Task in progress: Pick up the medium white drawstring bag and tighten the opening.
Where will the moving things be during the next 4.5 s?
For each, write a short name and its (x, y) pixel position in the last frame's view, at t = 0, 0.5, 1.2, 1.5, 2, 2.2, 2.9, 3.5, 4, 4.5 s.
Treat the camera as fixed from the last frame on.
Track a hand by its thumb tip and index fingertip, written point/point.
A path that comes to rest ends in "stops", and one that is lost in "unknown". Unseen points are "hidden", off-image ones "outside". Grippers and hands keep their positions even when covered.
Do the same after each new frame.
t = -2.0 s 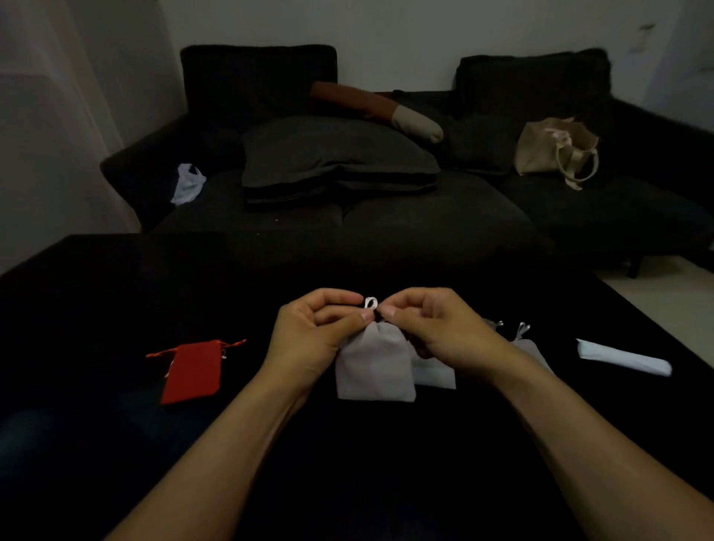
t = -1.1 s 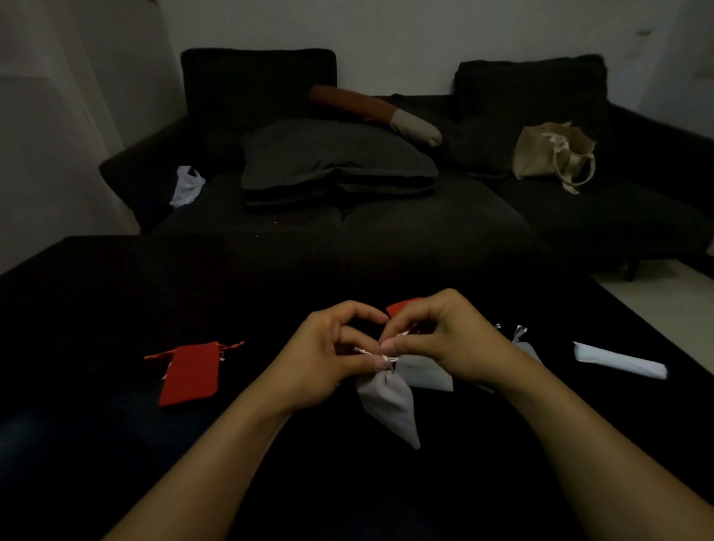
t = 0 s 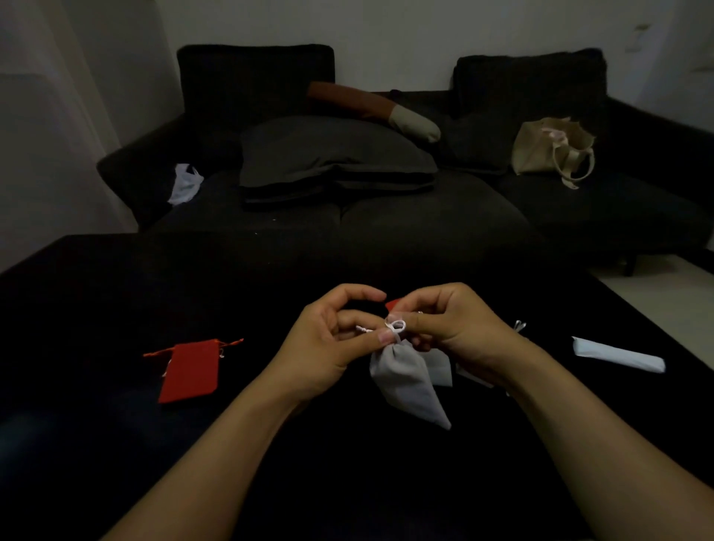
white drawstring bag: (408, 383) (405, 392) (391, 364) (386, 361) (396, 367) (394, 364) (377, 374) (407, 381) (403, 378) (390, 368)
left hand: (390, 336)/(386, 294) (392, 342)/(388, 296) (374, 316)/(379, 307) (373, 314)/(378, 304) (377, 318)/(385, 309) (375, 313)/(384, 303) (372, 319)/(376, 307) (385, 336)/(395, 326) (386, 341)/(389, 346) (369, 328)/(368, 333)
right hand: (390, 322)/(385, 323) (386, 322)/(380, 322) (387, 317)/(379, 318) (383, 317)/(376, 317) (384, 322)/(374, 329) (384, 315)/(375, 323) (379, 314)/(371, 333) (382, 327)/(387, 337) (382, 328)/(386, 338) (400, 320)/(399, 327)

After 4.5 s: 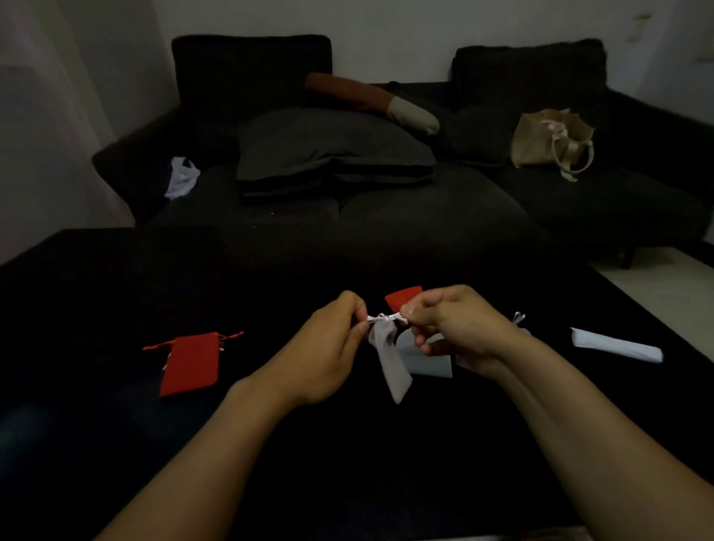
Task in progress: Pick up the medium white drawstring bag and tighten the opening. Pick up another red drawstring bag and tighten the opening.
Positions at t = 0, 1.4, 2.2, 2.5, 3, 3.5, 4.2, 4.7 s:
white drawstring bag: (390, 359) (376, 355) stops
red drawstring bag: (191, 364) (212, 343) (272, 333) (274, 340) (276, 338) (340, 306) (383, 325) (395, 365)
left hand: (370, 320)/(369, 325) (247, 348)/(244, 326) (281, 337)/(267, 331) (262, 358)/(255, 348) (273, 308)/(282, 312) (297, 258)/(326, 264) (301, 247)/(324, 284) (379, 279)/(386, 309)
right hand: (400, 312)/(399, 319) (263, 363)/(279, 345) (308, 328)/(305, 326) (310, 336)/(307, 339) (311, 297)/(303, 307) (392, 263)/(375, 267) (413, 255)/(397, 277) (394, 269)/(385, 263)

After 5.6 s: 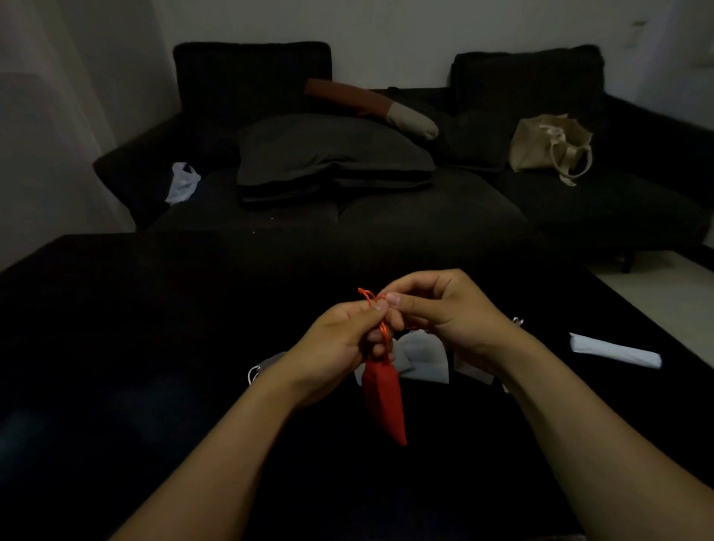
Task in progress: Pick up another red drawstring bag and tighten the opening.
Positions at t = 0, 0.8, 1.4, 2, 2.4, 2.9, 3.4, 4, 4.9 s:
red drawstring bag: (384, 397) (373, 359) (341, 363) (374, 322) (383, 317) (386, 310) (386, 362) (360, 328) (349, 383)
left hand: (386, 300)/(408, 325) (369, 305)/(370, 286) (356, 300)/(362, 286) (334, 267)/(342, 302) (328, 262)/(339, 297) (335, 257)/(347, 288) (362, 333)/(374, 318) (363, 298)/(374, 313) (377, 331)/(377, 336)
right hand: (390, 298)/(379, 298) (369, 328)/(373, 323) (365, 302)/(348, 313) (419, 258)/(432, 279) (417, 261)/(427, 281) (409, 253)/(417, 278) (375, 326)/(372, 297) (382, 312)/(379, 331) (375, 331)/(367, 325)

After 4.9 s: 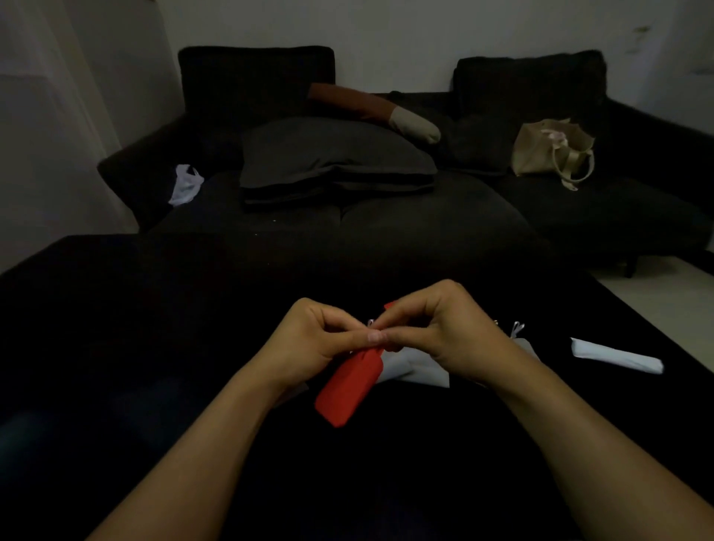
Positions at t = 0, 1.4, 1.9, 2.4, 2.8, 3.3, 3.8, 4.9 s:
red drawstring bag: (349, 386) (336, 351) (358, 393) (370, 380) (391, 386) (393, 372) (389, 356) (390, 373)
left hand: (378, 334)/(378, 339) (353, 295)/(364, 308) (381, 338)/(388, 343) (376, 329)/(383, 322) (386, 340)/(389, 330) (378, 321)/(388, 305) (370, 300)/(376, 299) (376, 323)/(385, 310)
right hand: (376, 335)/(368, 328) (395, 313)/(385, 308) (385, 314)/(377, 314) (395, 312)/(385, 311) (394, 315)/(386, 310) (387, 316)/(386, 319) (386, 309)/(378, 309) (374, 295)/(371, 325)

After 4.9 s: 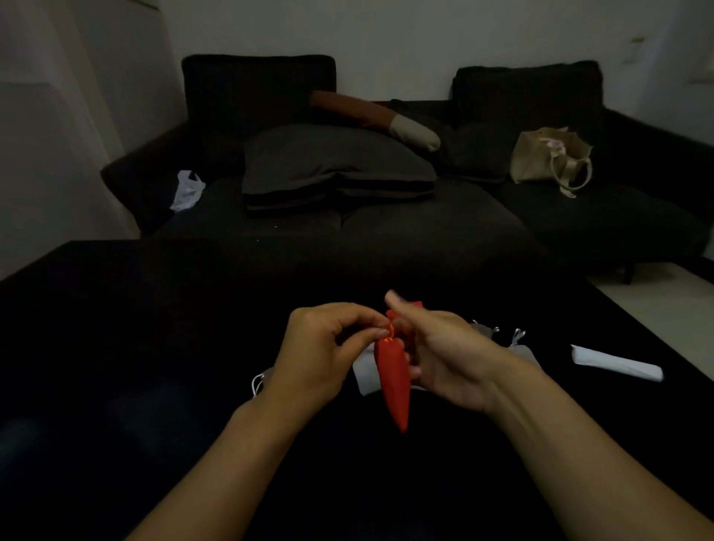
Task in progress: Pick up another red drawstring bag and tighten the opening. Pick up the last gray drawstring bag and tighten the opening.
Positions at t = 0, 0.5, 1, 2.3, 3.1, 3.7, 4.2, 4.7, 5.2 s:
red drawstring bag: (394, 380) (398, 382) (403, 384) (384, 364) (360, 388) stops
dark gray drawstring bag: (268, 378) (268, 378) (268, 378) (268, 378) (298, 388) (353, 375) (368, 355) (389, 324) (389, 356)
left hand: (380, 330)/(389, 318) (393, 332)/(393, 325) (392, 336)/(393, 338) (365, 315)/(371, 317) (299, 376)/(297, 360) (325, 349)/(337, 335) (317, 335)/(322, 335) (339, 275)/(368, 276) (354, 280)/(364, 315)
right hand: (378, 303)/(375, 332) (384, 320)/(389, 336) (379, 325)/(379, 334) (397, 305)/(391, 326) (304, 361)/(310, 323) (369, 344)/(357, 334) (410, 332)/(411, 344) (417, 264)/(415, 281) (405, 282)/(403, 300)

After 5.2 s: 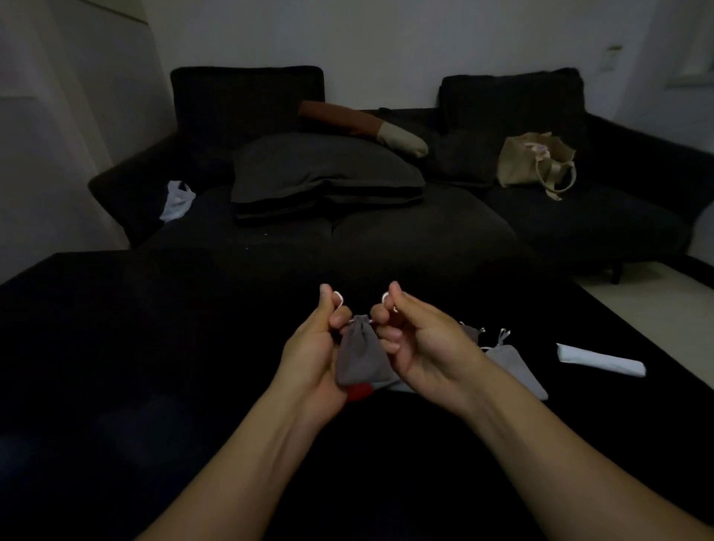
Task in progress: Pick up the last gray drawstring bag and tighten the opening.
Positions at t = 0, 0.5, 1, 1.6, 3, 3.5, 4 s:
dark gray drawstring bag: (363, 355) (360, 343) (349, 342) (361, 370) (378, 373) (373, 365) (387, 379)
left hand: (336, 283)/(346, 317) (320, 279)/(335, 295) (337, 296)/(341, 279) (346, 307)/(365, 309) (361, 323)/(374, 328) (363, 322)/(367, 329) (354, 339)/(359, 328)
right hand: (386, 284)/(384, 301) (385, 274)/(376, 295) (377, 294)/(363, 289) (374, 309)/(361, 304) (384, 324)/(368, 316) (370, 336)/(360, 326) (371, 338)/(367, 339)

